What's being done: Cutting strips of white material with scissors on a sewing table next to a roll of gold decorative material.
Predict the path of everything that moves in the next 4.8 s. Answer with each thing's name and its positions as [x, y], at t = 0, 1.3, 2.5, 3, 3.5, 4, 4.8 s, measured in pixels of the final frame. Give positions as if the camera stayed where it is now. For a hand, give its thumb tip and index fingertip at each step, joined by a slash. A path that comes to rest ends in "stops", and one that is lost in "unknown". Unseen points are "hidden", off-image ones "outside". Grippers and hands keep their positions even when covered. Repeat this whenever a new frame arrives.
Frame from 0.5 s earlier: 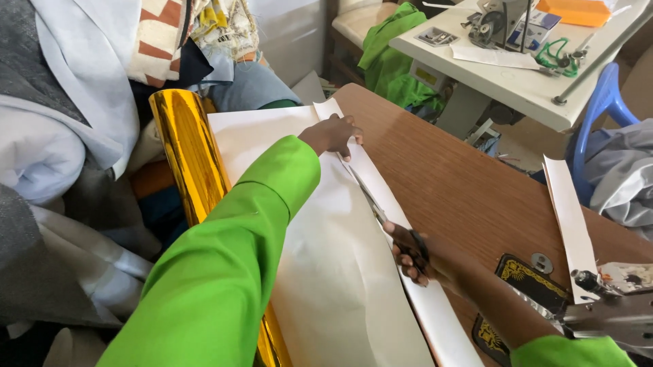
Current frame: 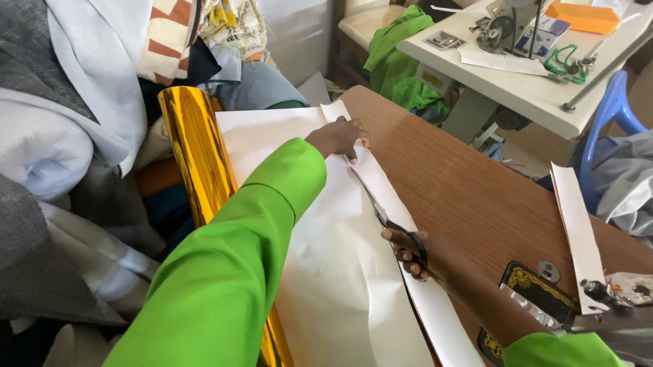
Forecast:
black-handled scissors: [387, 223] [376, 207] [374, 206] [364, 188] [350, 174] [342, 173] [331, 160]
white sheet of material: [339, 250] [330, 242] [330, 231] [331, 234] [330, 232] [325, 229] [315, 227]
left hand: [355, 164]/[364, 148] [344, 140]/[365, 144] [331, 121]/[314, 107] [333, 119]/[316, 108] [333, 118]/[318, 108] [333, 119]/[321, 109] [332, 122]/[324, 110]
right hand: [383, 234]/[395, 250] [369, 215]/[383, 231] [393, 219]/[381, 231] [361, 189]/[370, 215] [346, 174]/[356, 201] [337, 175]/[345, 198] [324, 160]/[332, 187]

